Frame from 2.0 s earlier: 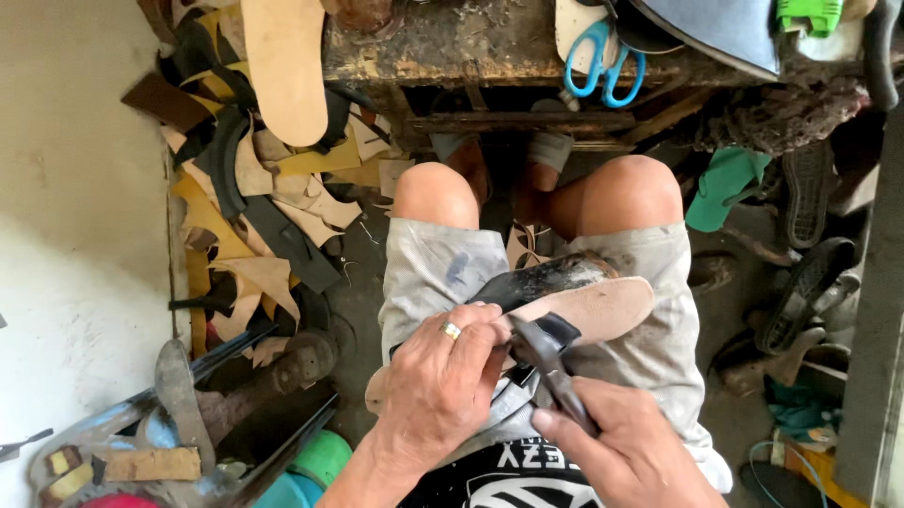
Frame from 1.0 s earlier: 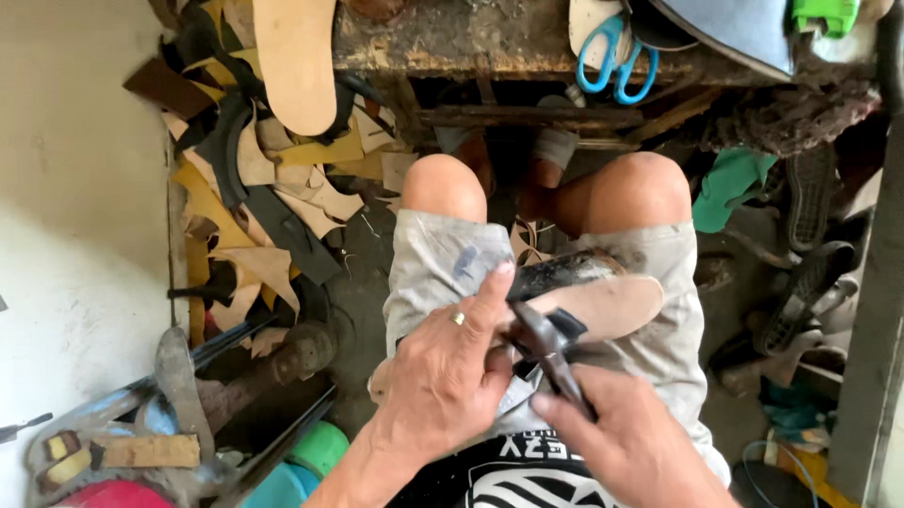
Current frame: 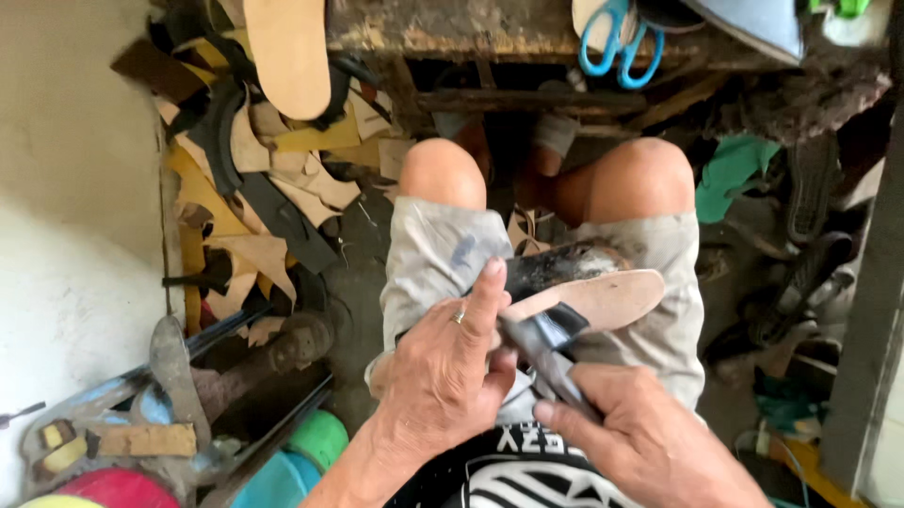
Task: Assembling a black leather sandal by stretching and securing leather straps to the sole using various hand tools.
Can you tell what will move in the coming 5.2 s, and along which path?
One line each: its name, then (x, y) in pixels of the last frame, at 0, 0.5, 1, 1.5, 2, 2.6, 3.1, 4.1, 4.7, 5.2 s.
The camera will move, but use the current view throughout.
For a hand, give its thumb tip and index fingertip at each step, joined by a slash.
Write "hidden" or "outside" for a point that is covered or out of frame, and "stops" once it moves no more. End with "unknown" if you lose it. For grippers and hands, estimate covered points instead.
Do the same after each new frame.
black-strapped sandal with tan sole on a shoe last: (534, 305) (535, 314) (523, 319) (522, 326) (518, 325) (520, 325) (520, 323) (543, 321) (538, 318) (519, 308)
metal lasting pliers: (554, 370) (554, 369) (577, 379) (586, 384) (620, 402) (577, 392) (531, 381) (611, 381) (608, 374) (587, 354)
left hand: (486, 348)/(487, 279) (495, 357)/(479, 290) (492, 350)/(472, 281) (492, 354)/(473, 288) (486, 352)/(469, 290) (493, 356)/(470, 291) (494, 353)/(475, 290) (559, 352)/(527, 295) (548, 346)/(520, 288) (510, 319)/(502, 265)
right hand: (553, 412)/(586, 436) (549, 418)/(599, 443) (559, 420)/(591, 443) (563, 427)/(586, 438) (597, 420)/(624, 482) (558, 438)/(578, 454) (527, 420)/(569, 438) (602, 422)/(626, 447) (597, 409)/(637, 438) (581, 389)/(622, 408)

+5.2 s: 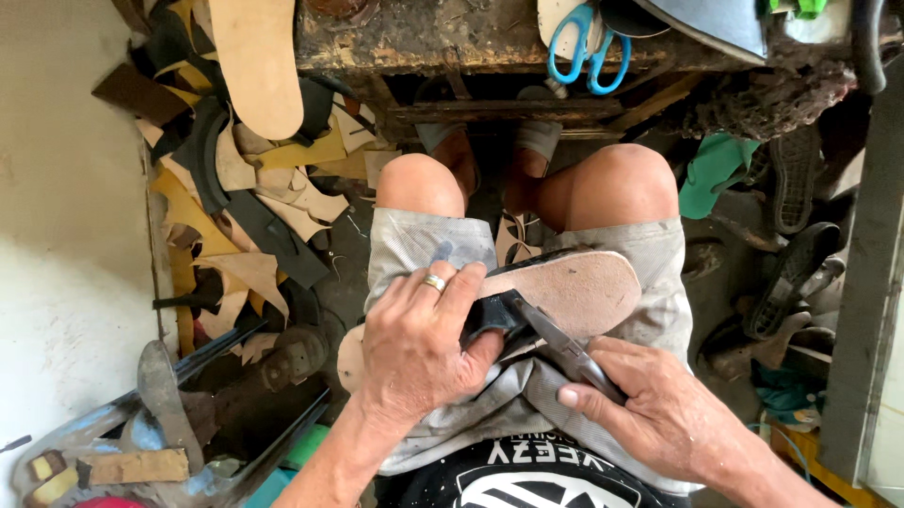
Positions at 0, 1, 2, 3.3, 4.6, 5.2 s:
black-strapped sandal with tan sole on a shoe last: (497, 310) (495, 270) (524, 330) (525, 353) (527, 342) (517, 346)
metal lasting pliers: (571, 353) (552, 319) (583, 419) (614, 429) (622, 426) (551, 293)
left hand: (489, 322)/(479, 268) (475, 283)/(483, 235) (543, 360)/(507, 306) (536, 379)/(504, 312) (533, 355)/(510, 319) (518, 369)/(512, 320)
right hand: (566, 389)/(608, 406) (546, 343)/(596, 360) (577, 464)/(600, 465) (610, 456)/(631, 470) (624, 469)/(641, 492) (522, 369)/(605, 350)

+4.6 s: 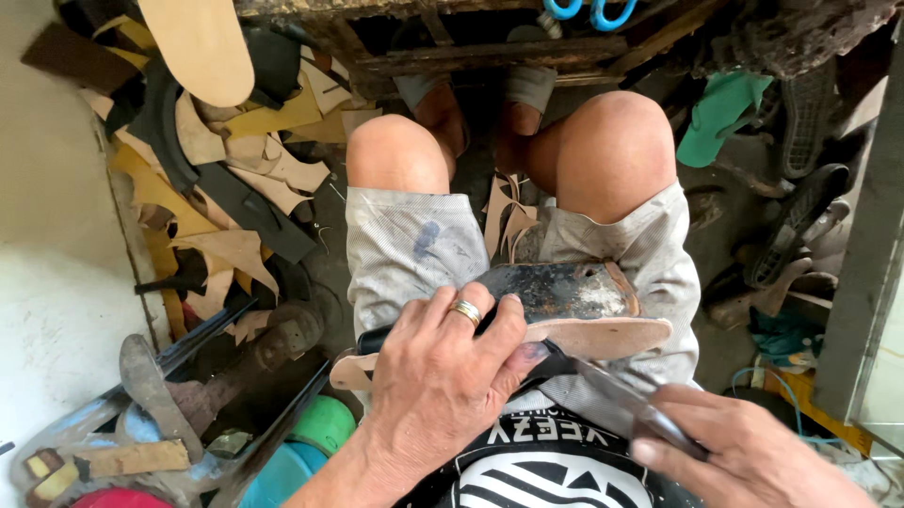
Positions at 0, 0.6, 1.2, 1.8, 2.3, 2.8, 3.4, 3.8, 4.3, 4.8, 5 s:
black-strapped sandal with tan sole on a shoe last: (530, 330) (518, 333) (471, 346) (477, 328) (474, 327) (469, 329) (522, 311) (524, 323) (517, 313) (523, 333) (523, 340)
metal lasting pliers: (630, 402) (554, 272) (554, 254) (562, 253) (556, 252) (558, 239) (548, 229) (552, 224) (557, 227) (865, 389) (586, 351)
left hand: (537, 344)/(510, 305) (520, 360)/(512, 306) (399, 141)/(407, 120) outside outside (337, 65)/(349, 59) (519, 324)/(521, 319) (521, 309)/(528, 310) (510, 308)/(535, 312) (530, 314)/(529, 310) (538, 314)/(527, 310)
right hand: (633, 448)/(651, 468) (525, 357)/(617, 334) (526, 341)/(603, 311) (530, 329)/(609, 299) (527, 333)/(607, 301) (523, 329)/(599, 293) (540, 326)/(597, 293) (546, 324)/(602, 289) (551, 323)/(602, 287) (724, 425)/(691, 374) (588, 405)/(609, 402)

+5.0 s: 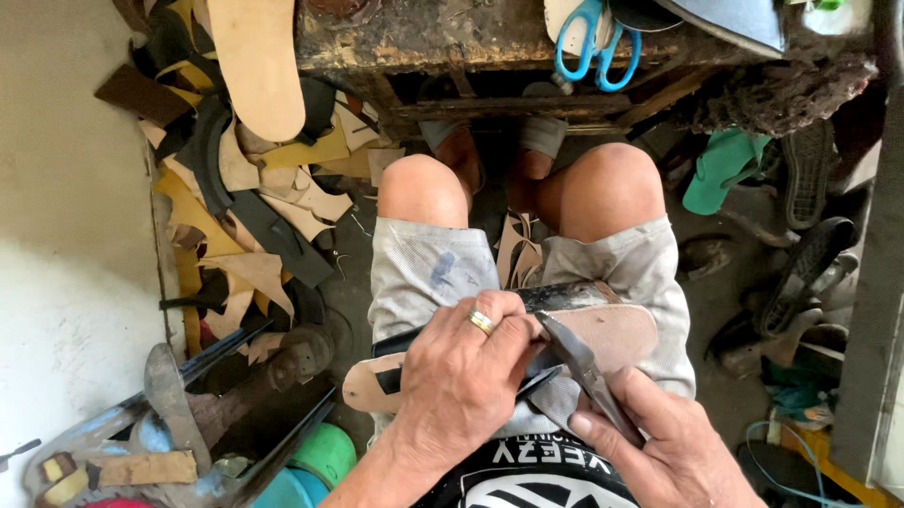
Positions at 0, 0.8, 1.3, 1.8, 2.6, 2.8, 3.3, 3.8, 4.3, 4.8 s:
black-strapped sandal with tan sole on a shoe last: (525, 353) (522, 350) (514, 351) (517, 353) (527, 344) (511, 340) (488, 345) (495, 342) (496, 342) (501, 330)
metal lasting pliers: (586, 373) (603, 370) (633, 384) (667, 364) (625, 286) (628, 278) (622, 286) (627, 297) (629, 300) (648, 300)
left hand: (539, 329)/(530, 326) (526, 332)/(519, 327) (531, 348)/(523, 303) (532, 348)/(514, 260) (529, 316)/(511, 317) (484, 311)/(484, 312) (391, 118)/(408, 121) (428, 17)/outside (395, 223)/(401, 230) (439, 347)/(415, 310)
right hand: (587, 424)/(607, 422) (588, 425)/(608, 421) (604, 436)/(624, 422) (603, 399)/(644, 429) (591, 340)/(618, 355) (593, 333)/(621, 350) (595, 335)/(621, 350) (593, 344)/(626, 355) (597, 352)/(633, 357) (615, 356)/(621, 380)

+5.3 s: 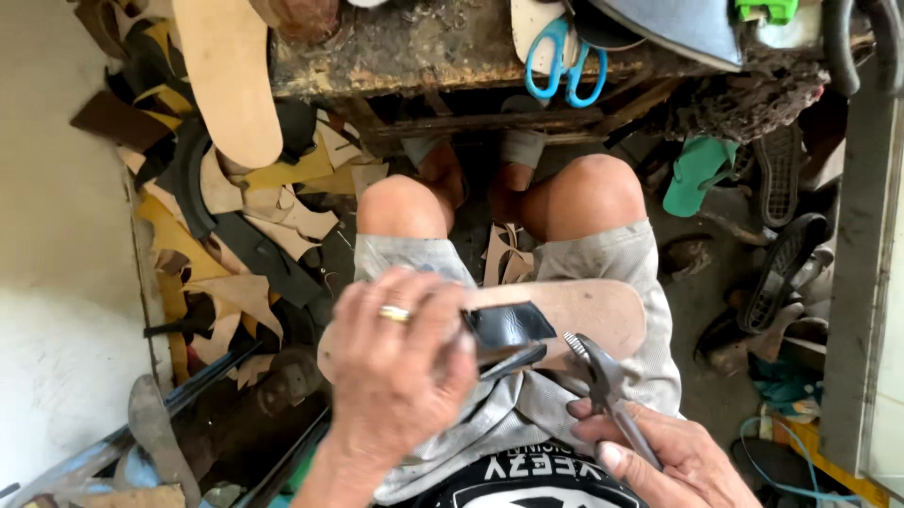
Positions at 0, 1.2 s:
metal lasting pliers: (610, 395) (586, 381)
left hand: (469, 334)/(452, 288) (520, 340)/(462, 298)
right hand: (603, 447)/(577, 434) (577, 420)/(606, 465)

